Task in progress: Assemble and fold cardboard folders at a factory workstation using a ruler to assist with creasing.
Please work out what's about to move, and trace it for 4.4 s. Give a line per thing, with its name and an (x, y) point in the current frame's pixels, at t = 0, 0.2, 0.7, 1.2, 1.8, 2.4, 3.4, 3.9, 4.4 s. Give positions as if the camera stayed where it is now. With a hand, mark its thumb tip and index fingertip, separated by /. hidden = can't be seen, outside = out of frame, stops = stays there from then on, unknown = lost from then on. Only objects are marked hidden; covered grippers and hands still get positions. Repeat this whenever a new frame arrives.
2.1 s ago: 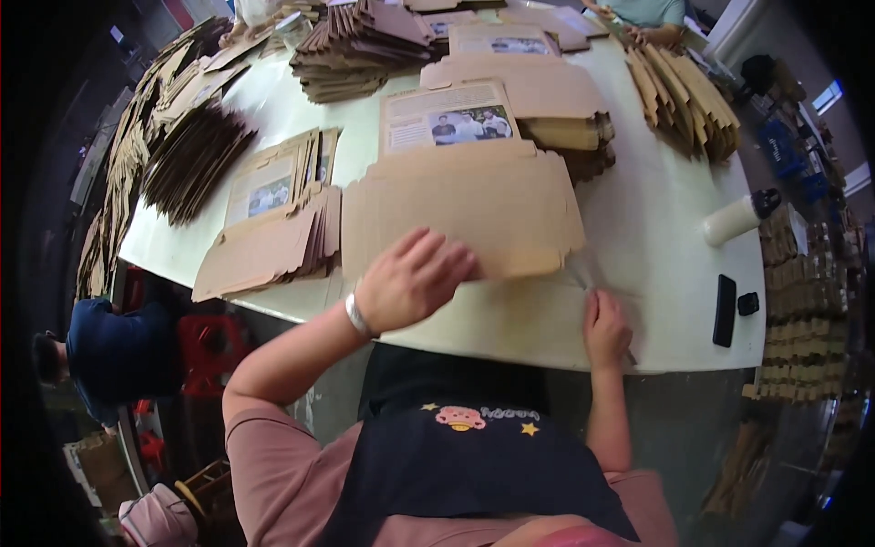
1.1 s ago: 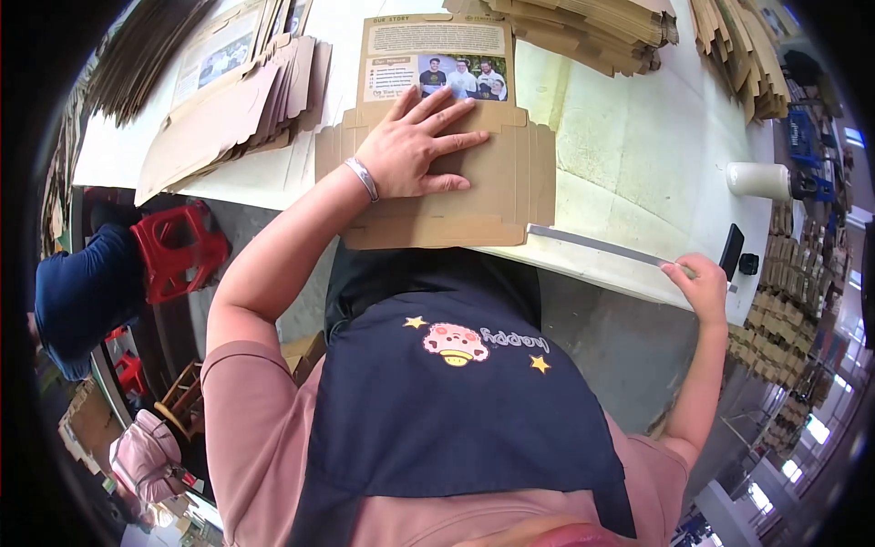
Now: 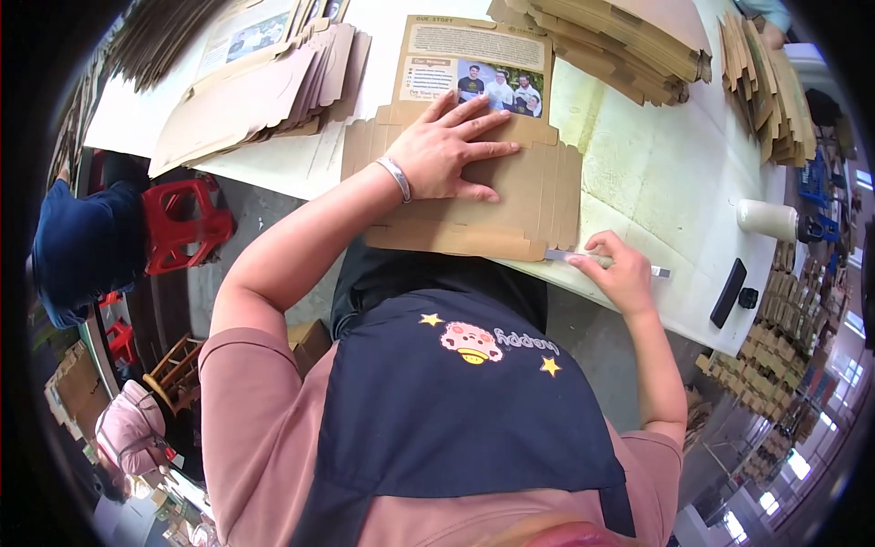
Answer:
long metal ruler: (555, 254) (557, 253) (550, 241) (627, 275) (634, 264) (568, 221) (561, 214) (561, 207) (553, 203)
printed cardboard folder blank: (466, 146) (464, 144) (450, 143) (460, 143) (474, 186) (470, 184) (467, 182) (435, 229) (449, 232)
left hand: (494, 195)/(518, 144) (494, 203)/(506, 152) (508, 218)/(504, 159) (491, 248)/(495, 197) (478, 205)/(497, 125) (473, 218)/(500, 136) (478, 144)/(473, 82) (404, 101)/(413, 148) (537, 164)/(544, 123)
right hand: (577, 259)/(598, 246) (576, 267)/(597, 252) (575, 242)/(585, 259) (659, 284)/(667, 285) (661, 293)/(672, 290) (613, 249)/(623, 252) (580, 230)/(591, 228) (578, 221)/(590, 218) (569, 217)/(584, 207)

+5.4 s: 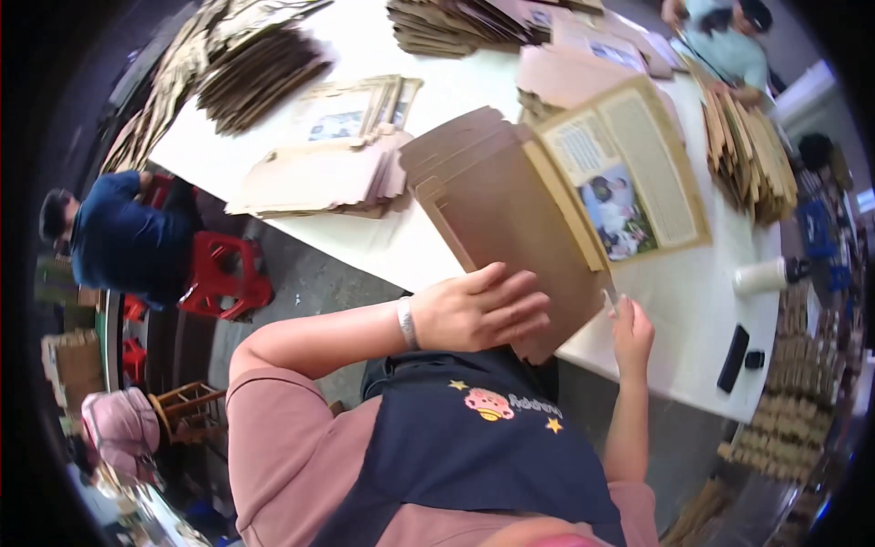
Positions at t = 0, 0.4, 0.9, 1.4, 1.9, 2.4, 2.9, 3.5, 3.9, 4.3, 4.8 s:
long metal ruler: (608, 299) (582, 238) (608, 269) (603, 268) (601, 263) (594, 267) (599, 266) (608, 266) (614, 265) (620, 330) (636, 349)
printed cardboard folder blank: (554, 219) (327, 121) (320, 156) stops
printed cardboard folder blank: (602, 64) (602, 64) (602, 64) (602, 64) (602, 64) (602, 64) (599, 80) (542, 209) (494, 246) stops
left hand: (500, 327)/(539, 319) (322, 172)/(340, 151) (344, 175)/(327, 128) (414, 113)/(427, 95) (769, 434)/(801, 379) (798, 316)/(820, 262) (600, 134)/(598, 112) (514, 303)/(544, 291) (461, 337)/(487, 326) (501, 279)/(521, 236) (508, 286)/(526, 230)
right hand: (620, 298)/(612, 308) (613, 297)/(610, 299) (626, 301)/(627, 301) (619, 302)/(621, 304) (620, 301)/(621, 303) (617, 305)/(620, 307) (620, 301)/(621, 305) (623, 303)/(626, 303) (629, 299)/(631, 297) (656, 345)/(660, 347) (673, 351)/(681, 353)

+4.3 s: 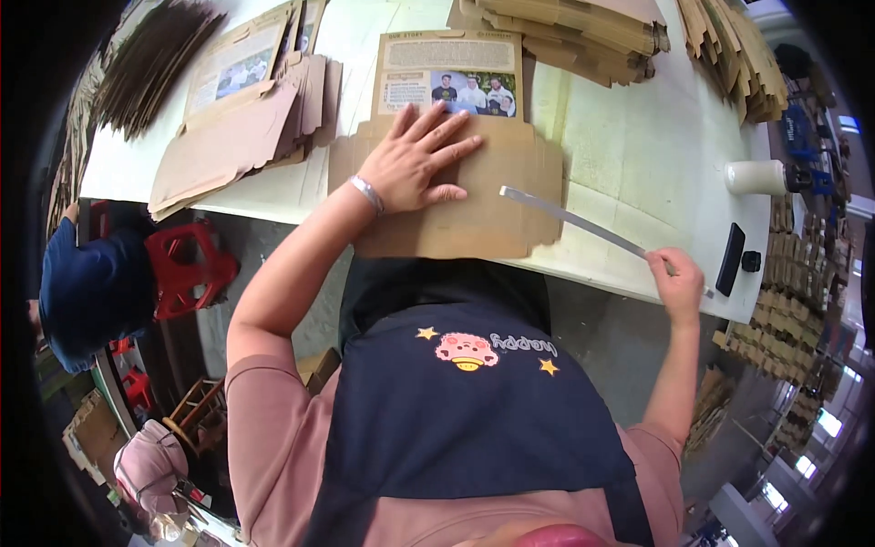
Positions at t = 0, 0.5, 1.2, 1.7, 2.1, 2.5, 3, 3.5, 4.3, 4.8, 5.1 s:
long metal ruler: (610, 237) (629, 255) (547, 250) (545, 251) (545, 241) (642, 257) (616, 245) (551, 210) (550, 210) (546, 205) (543, 205)
printed cardboard folder blank: (448, 150) (449, 151) (447, 153) (437, 157) (440, 150) (449, 189) (446, 201) (446, 200) (448, 197) (421, 243) (431, 239)
left hand: (464, 195)/(480, 141) (474, 200)/(485, 134) (476, 198)/(486, 131) (496, 250)/(484, 188) (496, 223)/(488, 158) (484, 268)/(486, 200) (450, 229)/(457, 140) (454, 232)/(461, 148) (455, 183)/(446, 125) (390, 144)/(396, 179) (490, 166)/(477, 147)
right hand: (652, 253)/(656, 254) (671, 259)/(679, 261) (569, 253)/(583, 243) (571, 251)/(577, 251) (571, 242)/(579, 255) (682, 281)/(688, 275) (655, 267)/(662, 259) (583, 222)/(592, 218) (565, 224)/(577, 221) (561, 213)/(571, 211) (554, 214)/(572, 201)

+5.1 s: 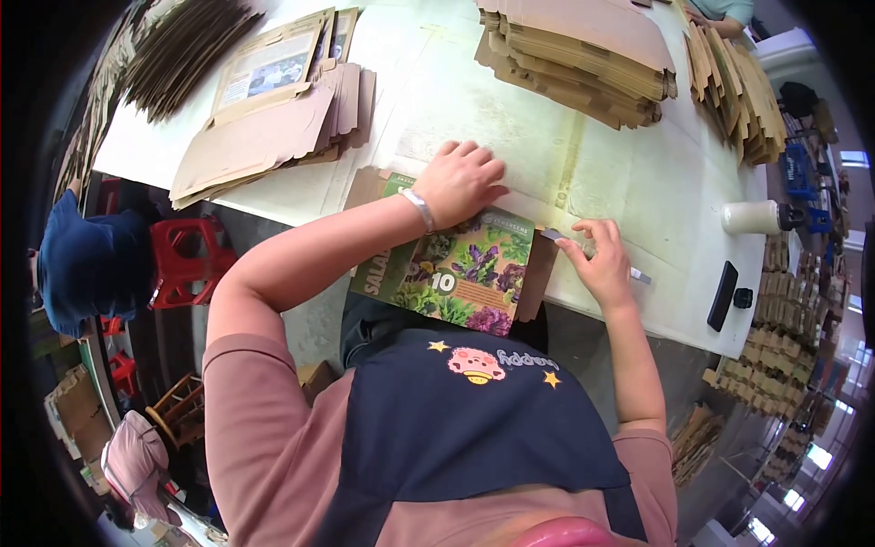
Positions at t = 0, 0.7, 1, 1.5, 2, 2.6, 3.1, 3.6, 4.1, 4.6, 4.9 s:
long metal ruler: (551, 234) (559, 238) (592, 224) (590, 188) (590, 202) (591, 209) (588, 208) (583, 207) (593, 213) (620, 245) (631, 306)
printed cardboard folder blank: (448, 256) (455, 243) (501, 149) (231, 110) (248, 108) (269, 104) stops
printed cardboard folder blank: (581, 18) (581, 18) (581, 18) (581, 18) (581, 18) (581, 18) (581, 18) outside (498, 144) (463, 186) (464, 190)
left hand: (506, 193)/(495, 175) (517, 234)/(555, 198) (475, 289)/(512, 274) (262, 169)/(262, 116) (302, 124)/(287, 124) (302, 104)/(280, 75) (332, 74)/(321, 36) (571, 66)/(590, 29) (454, 260)/(490, 247) (448, 298)/(470, 276) (489, 234)/(509, 189)
right hand: (561, 242)/(578, 231) (580, 247)/(589, 249) (602, 232)/(597, 247) (616, 222)/(614, 231) (614, 231)/(615, 237) (612, 238)/(613, 248) (605, 229)/(609, 242) (599, 227)/(602, 238) (604, 228)/(607, 239) (651, 284)/(650, 280) (661, 314)/(668, 315)

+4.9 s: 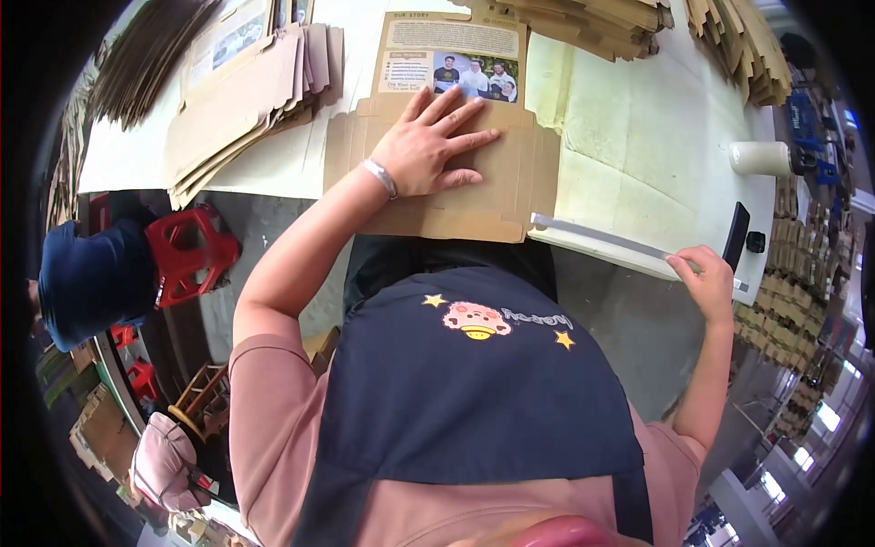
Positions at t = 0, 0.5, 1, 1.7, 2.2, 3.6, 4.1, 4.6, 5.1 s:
long metal ruler: (640, 249) (631, 251) (546, 240) (542, 239) (642, 247) (638, 205) (566, 165) (561, 174) (554, 172)
printed cardboard folder blank: (446, 134) (445, 133) (447, 139) (448, 128) (450, 133) hidden (459, 148) (465, 156) (465, 156)
left hand: (481, 180)/(498, 130) (484, 180)/(498, 131) (486, 180)/(499, 130) (494, 216)/(482, 151) (496, 221)/(483, 157) unknown
right hand: (672, 257)/(679, 258) (663, 257)/(671, 258) (588, 244)/(600, 235) (569, 240)/(574, 249) (670, 256)/(669, 262) (672, 224)/(672, 211) (600, 180)/(601, 157) (587, 190)/(594, 203) (582, 190)/(588, 185)

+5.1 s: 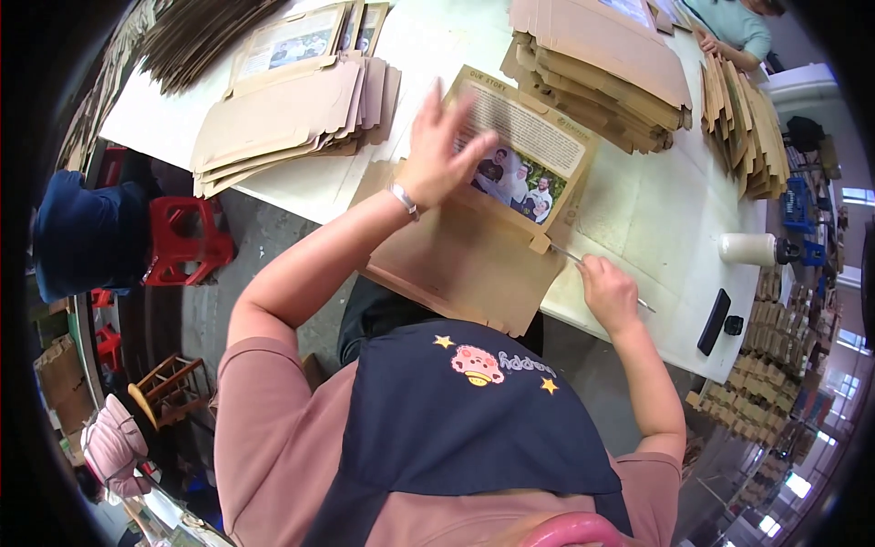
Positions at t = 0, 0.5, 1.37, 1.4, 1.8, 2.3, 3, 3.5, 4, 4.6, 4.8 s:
long metal ruler: (559, 249) (554, 243) (550, 239) (550, 238) (599, 249) (588, 219) (595, 228) stops
printed cardboard folder blank: (485, 222) (461, 254) (462, 250) (463, 250) (523, 172) (277, 71) (288, 92) (270, 86) (264, 75) stops
stack of creased cardboard folders: (295, 94) (295, 94) (295, 94) (295, 94) (295, 94) (295, 94) (295, 94) (287, 87) (277, 78) stops
left hand: (493, 155)/(476, 105) (454, 180)/(436, 198) (529, 191)/(547, 161) (531, 193)/(551, 162) (507, 317)/(559, 321) (278, 124)/(292, 98) (309, 111)/(293, 69) (391, 127)/(405, 85) (361, 108)/(363, 66) (356, 73)/(340, 36) (537, 70)/(548, 18)
right hand: (581, 269)/(587, 265) (575, 253)/(587, 248) (568, 251)/(580, 242) (570, 253)/(581, 245) (615, 262)/(613, 271) (610, 244)/(611, 249) (612, 259)/(612, 261) (611, 259)/(613, 261) (615, 262)/(617, 264) (606, 260)/(609, 264) (606, 259)/(608, 262)

